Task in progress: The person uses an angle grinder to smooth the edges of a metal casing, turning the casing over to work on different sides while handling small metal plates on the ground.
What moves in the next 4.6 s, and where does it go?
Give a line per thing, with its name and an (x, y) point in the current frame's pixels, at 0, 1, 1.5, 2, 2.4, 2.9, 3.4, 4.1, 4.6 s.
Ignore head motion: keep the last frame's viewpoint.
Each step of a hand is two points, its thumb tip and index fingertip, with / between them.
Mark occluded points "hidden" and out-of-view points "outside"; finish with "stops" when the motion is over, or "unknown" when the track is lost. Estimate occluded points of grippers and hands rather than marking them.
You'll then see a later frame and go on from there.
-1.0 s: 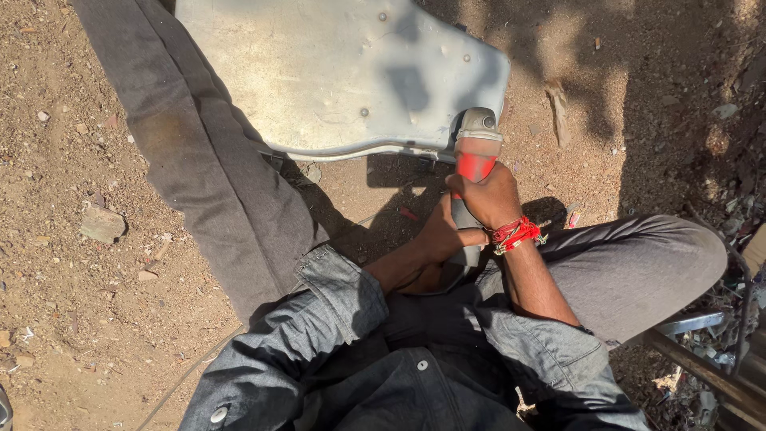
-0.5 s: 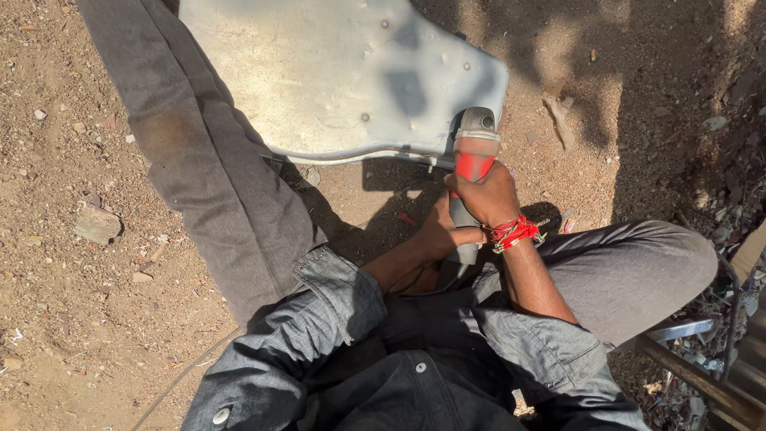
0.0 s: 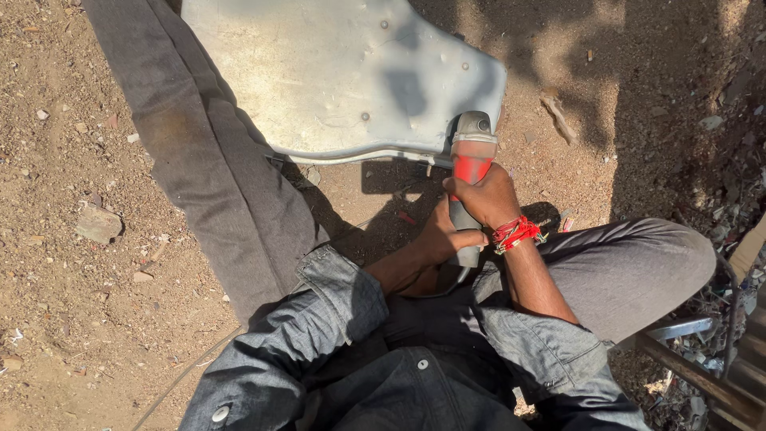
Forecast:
right hand: (448, 184)/(460, 182) (446, 186)/(458, 187) (451, 183)/(467, 186) (449, 183)/(464, 185) (444, 186)/(460, 189) (447, 185)/(462, 188) (447, 179)/(459, 180) (458, 183)/(474, 184) (451, 191)/(475, 187)

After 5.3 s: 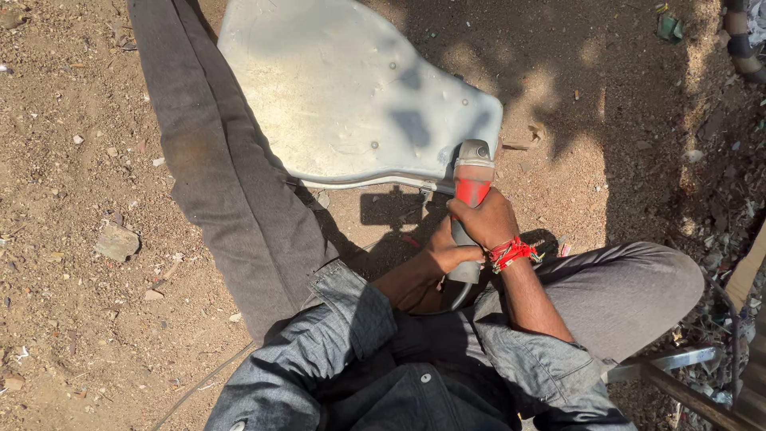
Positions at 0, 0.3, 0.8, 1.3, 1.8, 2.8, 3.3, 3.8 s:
red and grey angle grinder: (470, 196) (470, 192) (508, 179) (486, 175) (476, 172) (418, 213) (407, 217) (411, 214)
left hand: (480, 255)/(473, 214) (480, 253)/(461, 212) (510, 244)/(496, 197) (505, 230)/(483, 184) (501, 226)/(469, 185) (454, 271)/(427, 224) (447, 271)/(421, 232) (448, 267)/(417, 224)
right hand: (453, 204)/(473, 203) (452, 202)/(472, 198) (485, 184)/(491, 179) (467, 187)/(475, 184) (460, 182)/(467, 178) (406, 228)/(411, 219) (398, 234)/(405, 225) (397, 230)/(406, 223)

